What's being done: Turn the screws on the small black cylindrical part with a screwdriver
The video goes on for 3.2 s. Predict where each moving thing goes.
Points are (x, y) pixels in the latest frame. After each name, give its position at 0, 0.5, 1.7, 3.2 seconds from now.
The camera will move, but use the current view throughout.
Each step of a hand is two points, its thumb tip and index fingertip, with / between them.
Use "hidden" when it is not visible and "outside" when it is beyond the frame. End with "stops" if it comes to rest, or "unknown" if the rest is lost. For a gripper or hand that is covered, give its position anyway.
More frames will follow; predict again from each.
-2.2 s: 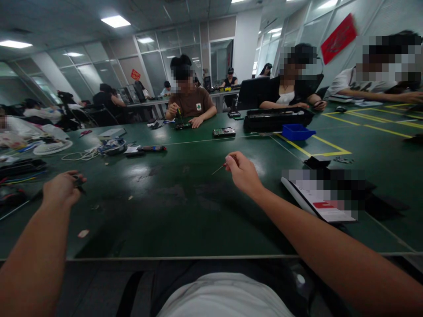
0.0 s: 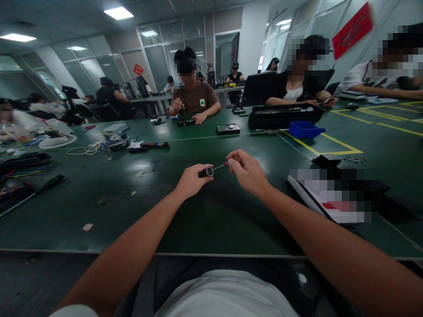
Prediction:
black cylindrical part with silver rim: (206, 172) (208, 174) (206, 171) (213, 180)
left hand: (212, 179)/(214, 167) (213, 179)/(216, 166) (211, 177)/(214, 165) (220, 183)/(220, 174)
right hand: (228, 159)/(227, 162) (236, 151)/(233, 157) (230, 156)/(228, 159) (239, 151)/(237, 153)

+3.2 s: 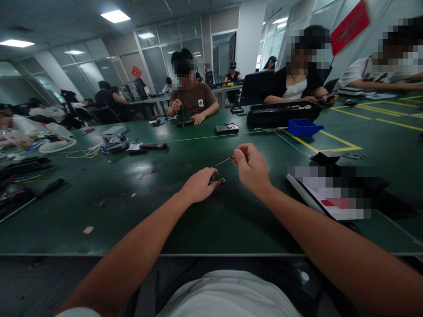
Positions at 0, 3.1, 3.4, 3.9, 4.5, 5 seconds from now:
small red-handled screwdriver: (229, 158) (228, 161) (228, 161) (227, 169) (230, 165) (237, 159)
black cylindrical part with silver rim: (211, 180) (60, 192) (60, 190) (125, 165) (203, 165) (209, 172)
left hand: (219, 182)/(218, 174) (57, 188)/(56, 185) (56, 182)/(57, 180) (132, 162)/(126, 153) (211, 172)/(212, 162) (214, 178)/(218, 167)
right hand: (236, 150)/(235, 153) (232, 152)/(230, 156) (231, 152)/(230, 156) (223, 158)/(227, 165) (228, 155)/(228, 162) (229, 161)/(229, 155)

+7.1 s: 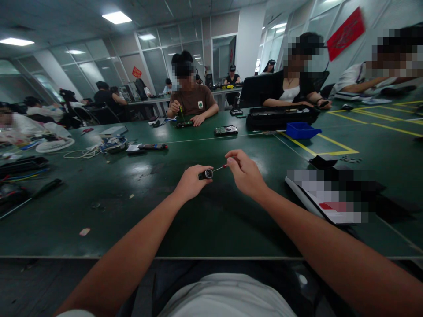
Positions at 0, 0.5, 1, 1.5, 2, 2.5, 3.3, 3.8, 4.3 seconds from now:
left hand: (211, 181)/(214, 169) (213, 179)/(216, 168) (212, 179)/(214, 167) (212, 180)/(214, 167) (212, 179)/(217, 167) (212, 181)/(214, 169) (209, 170)/(208, 161) (221, 182)/(218, 176) (218, 178)/(215, 177)
right hand: (228, 158)/(225, 159) (237, 149)/(235, 157) (226, 157)/(228, 161) (229, 157)/(226, 161) (238, 149)/(236, 156) stops

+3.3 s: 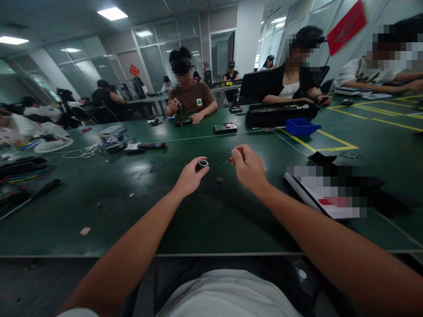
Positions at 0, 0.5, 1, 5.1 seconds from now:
black cylindrical part with silver rim: (202, 165) (211, 178) (210, 174) (60, 192)
left hand: (208, 168)/(208, 159) (220, 179)/(218, 173) (217, 175)/(214, 175) (65, 192)/(61, 184)
right hand: (234, 150)/(232, 155) (235, 149)/(232, 153) (236, 148)/(233, 153) (225, 156)/(224, 161)

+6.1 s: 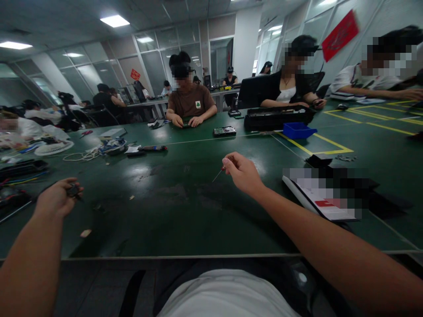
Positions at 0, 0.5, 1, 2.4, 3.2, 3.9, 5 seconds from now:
small red-handled screwdriver: (222, 170) (223, 167) (225, 169) (222, 167) (226, 161) (226, 164) (228, 159)
black cylindrical part with silver rim: (101, 180) (141, 164) (206, 172) (204, 174) (202, 171) (205, 174) (211, 185)
right hand: (224, 159)/(223, 164) (226, 156)/(225, 161) (226, 157)/(226, 162) (227, 159)/(221, 160) (233, 150)/(232, 157) (230, 155)/(229, 160) (235, 151)/(232, 155)

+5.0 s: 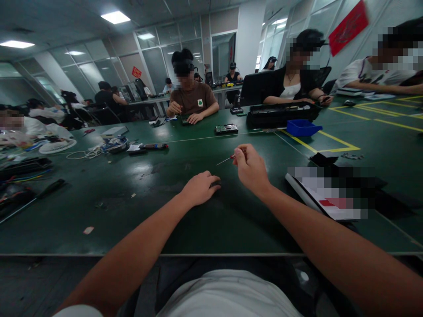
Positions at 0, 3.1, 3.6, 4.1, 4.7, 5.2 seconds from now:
black cylindrical part with silver rim: (213, 183) hidden hidden (118, 180) (202, 166) (208, 170)
right hand: (237, 149)/(234, 153) (230, 153)/(228, 157) stops

